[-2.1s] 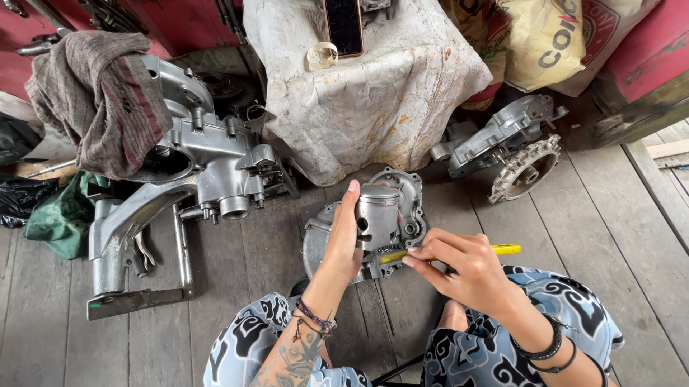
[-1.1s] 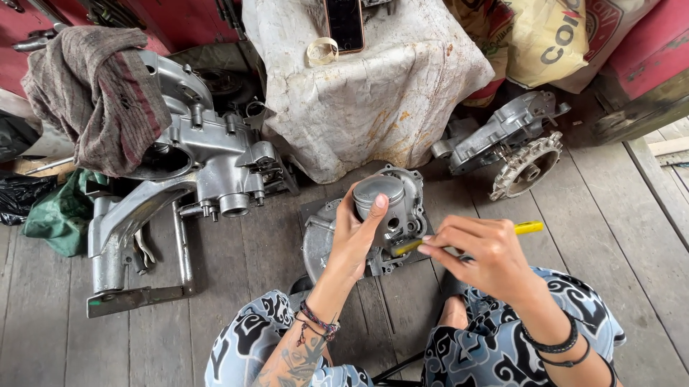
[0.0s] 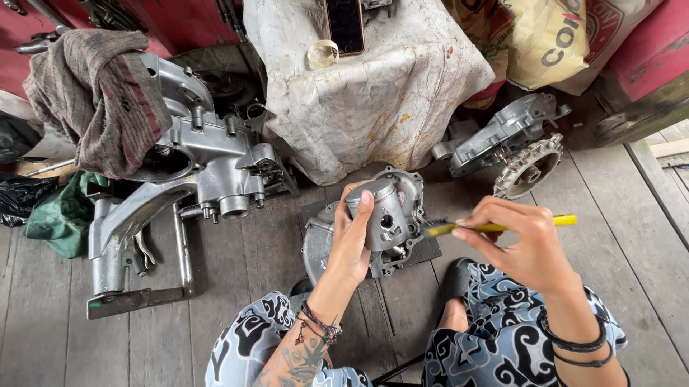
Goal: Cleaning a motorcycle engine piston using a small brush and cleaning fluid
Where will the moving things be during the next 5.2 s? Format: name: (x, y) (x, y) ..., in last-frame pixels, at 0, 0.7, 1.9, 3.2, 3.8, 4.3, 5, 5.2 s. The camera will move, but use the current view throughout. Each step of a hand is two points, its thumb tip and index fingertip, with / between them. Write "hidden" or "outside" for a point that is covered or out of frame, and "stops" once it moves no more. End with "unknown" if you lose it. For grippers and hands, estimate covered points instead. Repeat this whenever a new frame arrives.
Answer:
silver engine piston: (378, 215) (393, 212) (393, 206) (392, 221) (396, 227) (398, 227) (393, 224) (391, 222)
small yellow-handled brush: (495, 226) (472, 224) (476, 222) (484, 215) (488, 216) (498, 215) (489, 218) (483, 220)
left hand: (368, 194)/(377, 186) (376, 195)/(387, 176) (385, 199)/(386, 170) (386, 211)/(400, 176) (396, 220)/(409, 191) (400, 221)/(407, 193) (392, 212)/(400, 187) (390, 211)/(400, 187)
right hand: (458, 236)/(464, 232) (435, 249)/(439, 243) (433, 242)/(441, 243) (447, 234)/(453, 234) (447, 228)/(453, 229) (452, 225)/(458, 227) (449, 229)/(456, 231) (443, 233)/(449, 233)

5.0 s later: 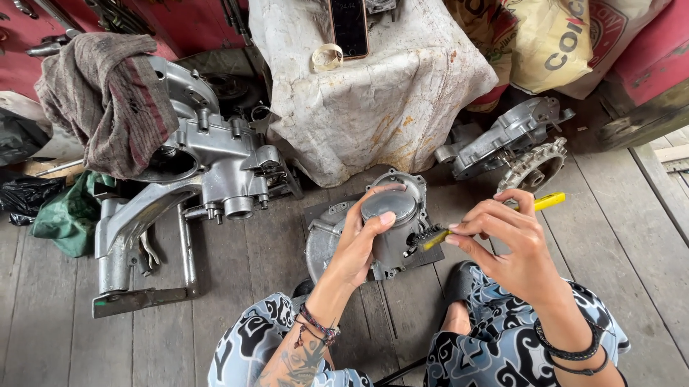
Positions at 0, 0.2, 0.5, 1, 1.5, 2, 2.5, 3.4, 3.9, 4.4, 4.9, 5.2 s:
silver engine piston: (394, 226) (392, 224) (397, 227) (396, 227) (397, 227) (390, 221) (401, 206) (466, 233) (458, 237) (450, 241) stops
small yellow-handled brush: (490, 220) (484, 221) (486, 218) (479, 226) (500, 215) (495, 219) (470, 225) (519, 227) (507, 230) (497, 233) stops
left hand: (393, 214)/(401, 188) (391, 213)/(401, 188) (399, 217)/(408, 191) (395, 214)/(404, 191) (384, 198)/(408, 190) (370, 192)/(401, 190) (370, 189)/(390, 197) (460, 277)/(448, 230) (456, 278)/(447, 231) (457, 286)/(434, 241) (456, 284)/(431, 242) (452, 279)/(432, 240)
right hand: (450, 231)/(457, 233) (443, 234)/(450, 234) (445, 229)/(452, 230) (440, 243)/(447, 243) (464, 234)/(472, 223) (468, 228)/(483, 217) (426, 258)/(467, 194) (473, 275)/(461, 191) (462, 272)/(451, 193) (456, 273)/(444, 201) stops

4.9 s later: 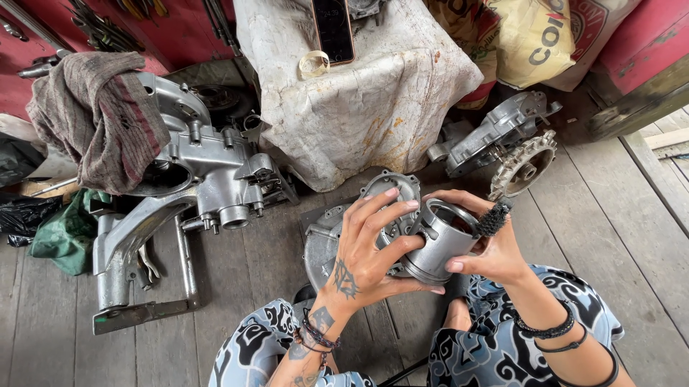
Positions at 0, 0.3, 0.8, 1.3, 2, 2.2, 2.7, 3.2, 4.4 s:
silver engine piston: (440, 242) (442, 239) (449, 235) (451, 236) (449, 236) (435, 243) (388, 202) (367, 196) (392, 222)
small yellow-handled brush: (487, 230) (489, 230) (503, 226) (505, 226) (503, 228) (485, 237) (466, 204) (437, 211) (447, 190)
left hand: (448, 283)/(422, 243) (444, 278)/(422, 240) (393, 252)/(402, 198) (405, 230)/(397, 228) (389, 213)/(398, 230) (408, 216)/(420, 203) (372, 201)/(370, 191) (363, 215)/(350, 195) (421, 250)/(402, 195)
right hand: (445, 272)/(432, 201) (446, 275)/(434, 199) (455, 273)/(443, 194) (457, 272)/(443, 194) (454, 274)/(439, 196) (433, 282)/(424, 200) (401, 235)/(425, 180) (372, 235)/(396, 181) (460, 183)/(444, 166)

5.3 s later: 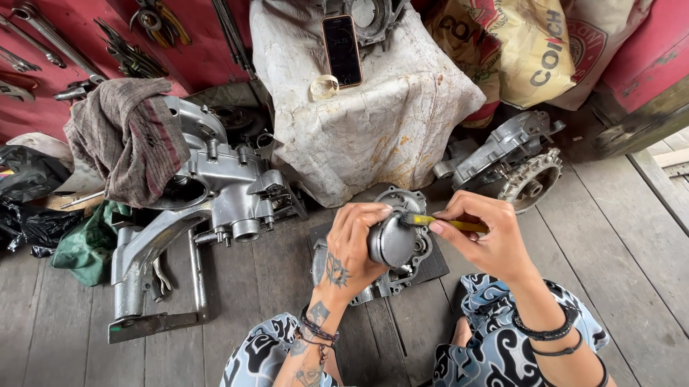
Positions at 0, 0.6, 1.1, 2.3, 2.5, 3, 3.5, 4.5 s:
silver engine piston: (392, 240) (393, 237) (394, 244) (380, 227) (382, 225) (385, 224) (384, 226) (380, 242)
small yellow-handled brush: (458, 225) (459, 240) (459, 247) (453, 246) (448, 250) (458, 209) (467, 211) (462, 227)
left hand: (404, 236)/(387, 214) (391, 232)/(389, 196) (399, 236)/(403, 214) (383, 231)/(380, 200) (380, 230)/(381, 200) (411, 259)/(392, 208) (409, 260)/(395, 201) (401, 260)/(395, 209)
right hand: (434, 221)/(442, 227) (427, 240)/(433, 244) (424, 250)/(433, 256) (418, 250)/(427, 253) (413, 254)/(420, 259) (428, 230)/(428, 223) (435, 225)/(440, 218) (432, 237)/(434, 228)

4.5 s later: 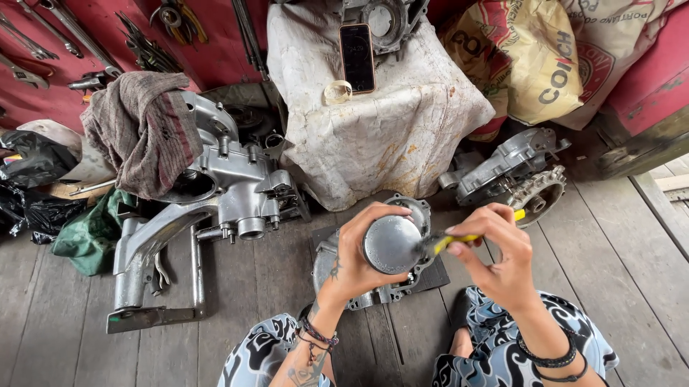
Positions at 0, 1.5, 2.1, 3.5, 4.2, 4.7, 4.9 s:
silver engine piston: (392, 244) (403, 256) (411, 258) (399, 246) (404, 248) (399, 244) (395, 244)
small yellow-handled brush: (474, 233) (472, 238) (478, 239) (468, 248) (469, 242) (469, 241) (471, 236)
left hand: (411, 263)/(408, 212) (407, 231)/(410, 221) (408, 233)/(418, 223) (393, 231)/(402, 214) (410, 232)/(407, 215) (414, 237)/(401, 215) (411, 240)/(398, 214)
right hand: (444, 242)/(446, 233) (439, 247)/(440, 239) (444, 253)/(446, 244) (426, 272)/(430, 265) (428, 256)/(431, 250) (433, 255)/(434, 247) (433, 250)/(436, 243)

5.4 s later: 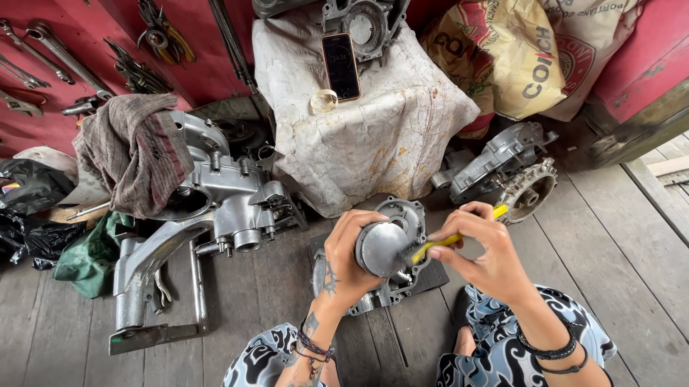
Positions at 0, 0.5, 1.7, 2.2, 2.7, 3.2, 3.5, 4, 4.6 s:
silver engine piston: (383, 248) (386, 245) outside outside outside outside outside outside outside
small yellow-handled brush: (455, 235) (451, 238) outside outside outside outside outside outside outside
left hand: (401, 251)/(388, 223) (393, 245)/(388, 219) outside outside outside outside outside outside outside
right hand: (425, 248)/(428, 241) (424, 253)/(427, 248) outside outside outside outside outside outside outside

